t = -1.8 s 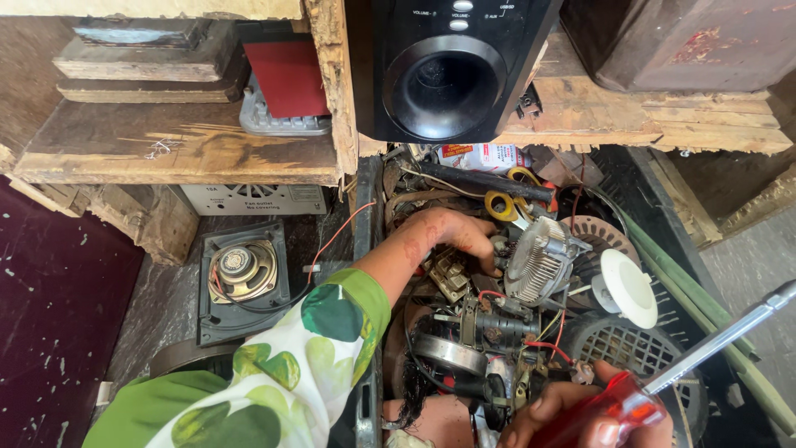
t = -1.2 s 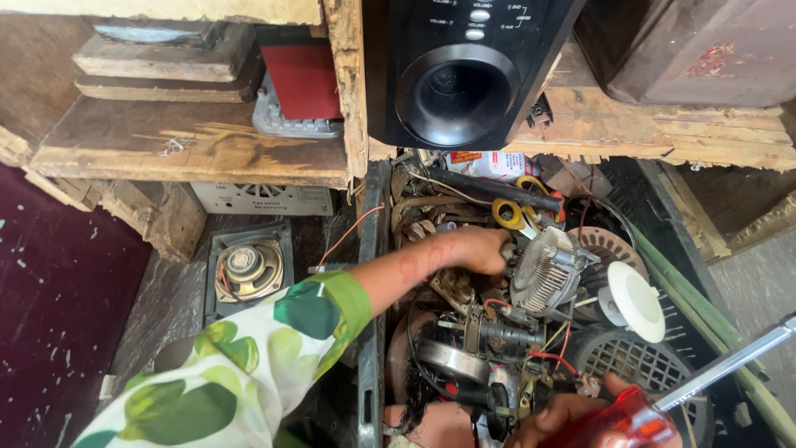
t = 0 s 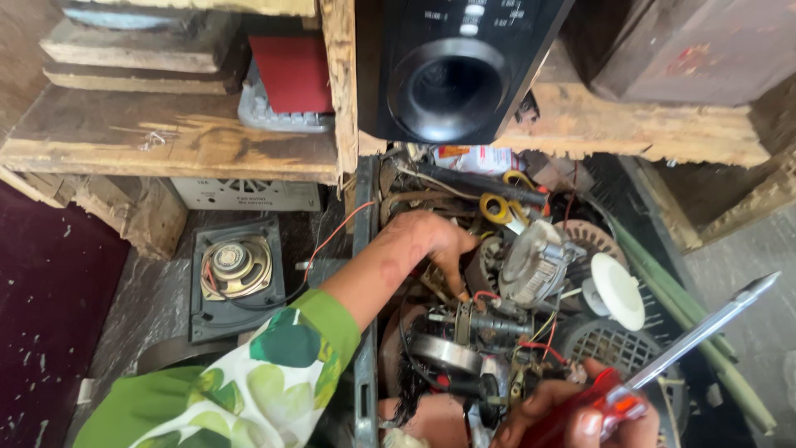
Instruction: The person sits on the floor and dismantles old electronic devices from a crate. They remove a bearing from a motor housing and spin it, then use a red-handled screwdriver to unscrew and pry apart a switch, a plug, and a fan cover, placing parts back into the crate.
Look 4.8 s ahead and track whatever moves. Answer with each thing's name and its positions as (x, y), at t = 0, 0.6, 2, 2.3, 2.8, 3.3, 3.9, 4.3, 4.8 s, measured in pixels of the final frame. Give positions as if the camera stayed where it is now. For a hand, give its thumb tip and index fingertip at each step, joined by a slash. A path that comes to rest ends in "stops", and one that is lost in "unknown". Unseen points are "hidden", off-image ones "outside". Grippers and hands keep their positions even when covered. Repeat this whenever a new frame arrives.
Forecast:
red-handled screwdriver: (622, 392) (625, 396) outside outside outside outside outside (522, 444) (517, 403)
square cream electrical socket: (435, 279) hidden (478, 337) (445, 358) (428, 378) (427, 374) (437, 340) (494, 408) (442, 394)
left hand: (456, 303)/(471, 254) (440, 305)/(469, 247) (418, 282)/(493, 276) (372, 290)/(471, 300) (377, 310)/(456, 326) (376, 311)/(458, 325) (373, 292)/(444, 290) (472, 407)/(474, 300) (425, 307)/(468, 322)
right hand: (587, 413)/(600, 360) (584, 420)/(602, 371) outside outside outside outside outside outside outside/(516, 405)

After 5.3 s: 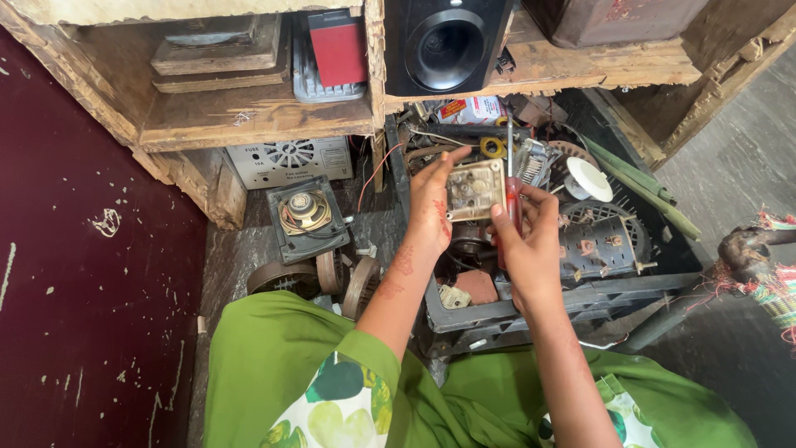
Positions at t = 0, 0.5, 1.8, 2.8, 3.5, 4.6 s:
red-handled screwdriver: (511, 183) (511, 182) (540, 296) (532, 293) stops
square cream electrical socket: (475, 190) (466, 174) (479, 184) (481, 185) (483, 184) (475, 183)
left hand: (449, 155)/(469, 152) (421, 149)/(447, 137) (456, 134)/(501, 147) (466, 141)/(506, 149) (469, 143)/(506, 148) (460, 144)/(497, 147)
right hand: (494, 208)/(516, 189) (491, 212)/(524, 183) (564, 326)/(553, 296) (566, 315)/(543, 294) (545, 323)/(560, 291) (544, 316)/(553, 304)

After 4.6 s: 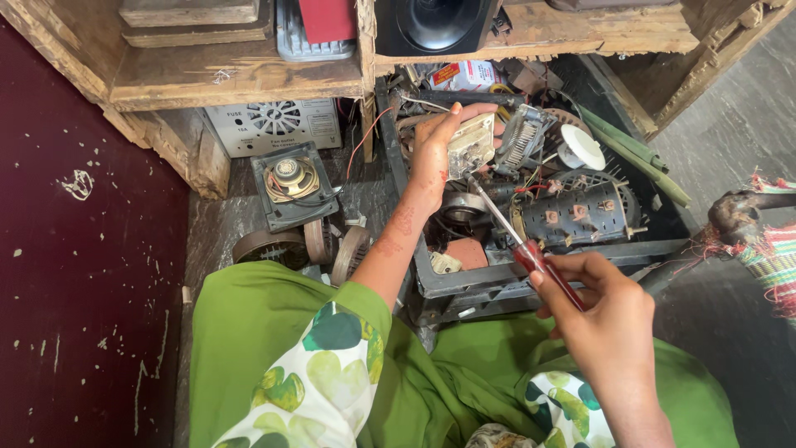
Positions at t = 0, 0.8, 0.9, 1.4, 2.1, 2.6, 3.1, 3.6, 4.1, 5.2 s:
red-handled screwdriver: (525, 250) (527, 254) (523, 254) (521, 258) (499, 264) (547, 277) (549, 256) (553, 242) (557, 239) (537, 255)
square cream electrical socket: (470, 146) (470, 150) (467, 148) (480, 152) (456, 152) (467, 158) (475, 164) (474, 165) (476, 167) (467, 163)
left hand: (456, 103)/(493, 109) (455, 109)/(491, 114) (455, 110)/(490, 114) (474, 116)/(502, 122) (430, 113)/(476, 108) (447, 119)/(488, 119) (459, 124)/(497, 128) (458, 126)/(496, 130) (462, 127)/(498, 132) (447, 127)/(486, 126)
right hand: (536, 278)/(545, 266) (530, 277)/(548, 257) (524, 275)/(544, 256) (528, 275)/(537, 262) (526, 267)/(503, 303) (550, 314)/(572, 280) (562, 297)/(571, 247) (583, 285)/(575, 232) (593, 277)/(578, 227) (542, 280)/(549, 256)

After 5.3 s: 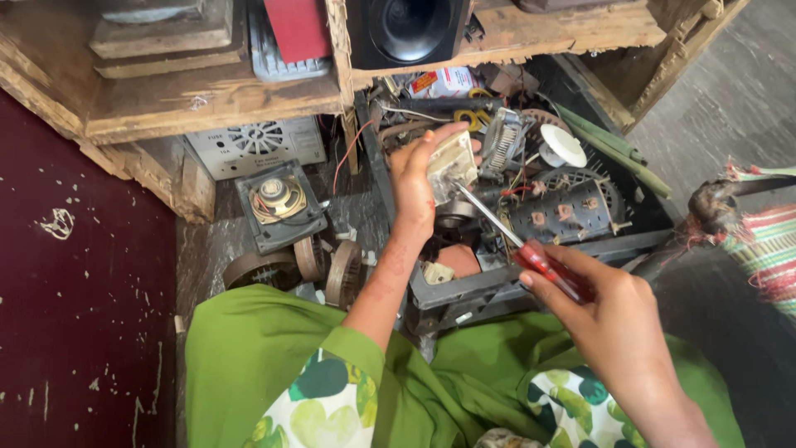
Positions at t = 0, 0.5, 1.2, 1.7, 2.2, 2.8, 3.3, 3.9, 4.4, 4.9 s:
red-handled screwdriver: (529, 251) (546, 245) (553, 244) (552, 244) (548, 247) (543, 256) (543, 258) (566, 285) (558, 279) (551, 272)
square cream electrical socket: (450, 167) (461, 170) (464, 174) (464, 174) (462, 170) (466, 171) (482, 191) (474, 187) stops
left hand: (430, 132)/(465, 129) (442, 137)/(473, 135) (446, 137)/(482, 137) (447, 138)/(483, 139) (444, 139)/(479, 137) (453, 138)/(482, 140) (472, 155)/(503, 162) (457, 147)/(498, 151) (450, 140)/(494, 144) (452, 141)/(493, 146)
right hand: (536, 281)/(550, 252) (556, 279)/(569, 243) (562, 280)/(577, 235) (562, 278)/(574, 234) (552, 275)/(561, 235) (542, 283)/(553, 241) (544, 278)/(557, 245) (568, 311)/(586, 271) (559, 309)/(574, 260) (552, 304)/(566, 253)

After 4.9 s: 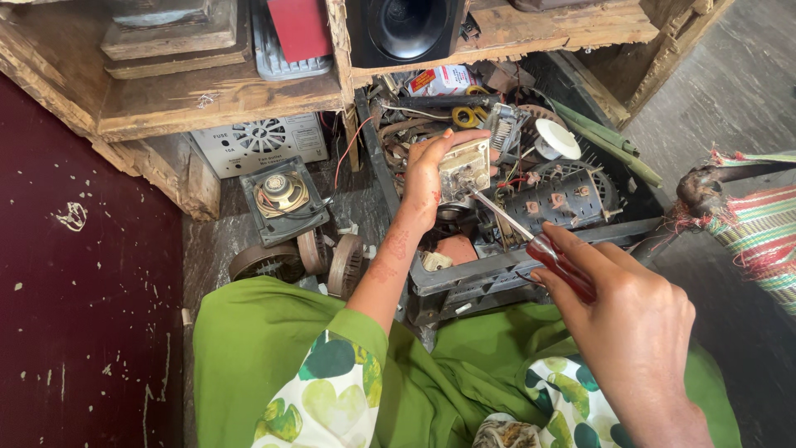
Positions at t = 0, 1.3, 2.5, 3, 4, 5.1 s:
red-handled screwdriver: (539, 246) (519, 239) (525, 254) (536, 251) (521, 262) (478, 178)
left hand: (447, 129)/(487, 133) (438, 132)/(473, 132) (447, 135)/(478, 135) (458, 139)/(485, 141) (444, 138)/(476, 135) (427, 125)/(451, 124)
right hand: (541, 276)/(553, 228) (535, 286)/(533, 224) (532, 271)/(518, 236) (537, 276)/(529, 236) (539, 267)/(504, 241) (474, 199)/(481, 162)

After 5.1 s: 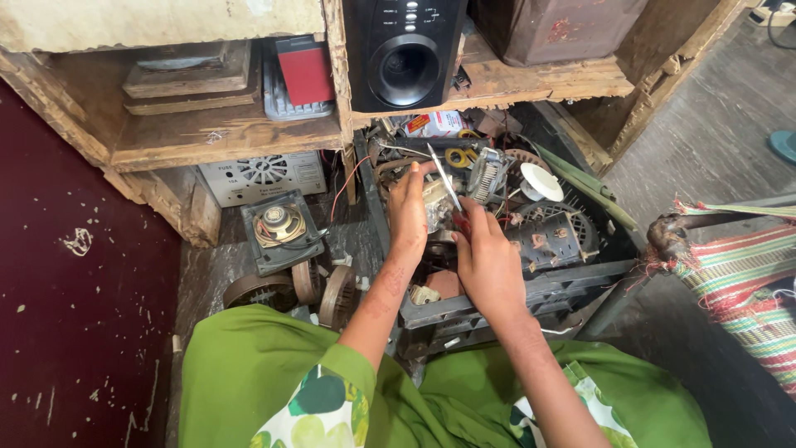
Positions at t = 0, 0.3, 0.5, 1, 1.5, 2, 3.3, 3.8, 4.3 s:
red-handled screwdriver: (460, 217) (461, 217) (461, 218) (460, 218) (462, 219) (489, 208) (485, 200) stops
square cream electrical socket: (437, 203) (438, 200) (439, 201) (438, 207) (435, 202) (390, 186) (441, 159) stops
left hand: (415, 165)/(438, 165) (426, 166)/(449, 172) (425, 167)/(449, 172) (424, 167)/(449, 173) (413, 165)/(438, 166) (360, 186)/(350, 158) (415, 218)/(418, 207) (460, 223)/(428, 194) (441, 232)/(421, 203)
right hand: (456, 237)/(463, 202) (456, 236)/(463, 203) (455, 236)/(463, 203) (455, 237)/(463, 203) (457, 236)/(462, 204) (480, 220)/(496, 193) (476, 215)/(491, 187) stops

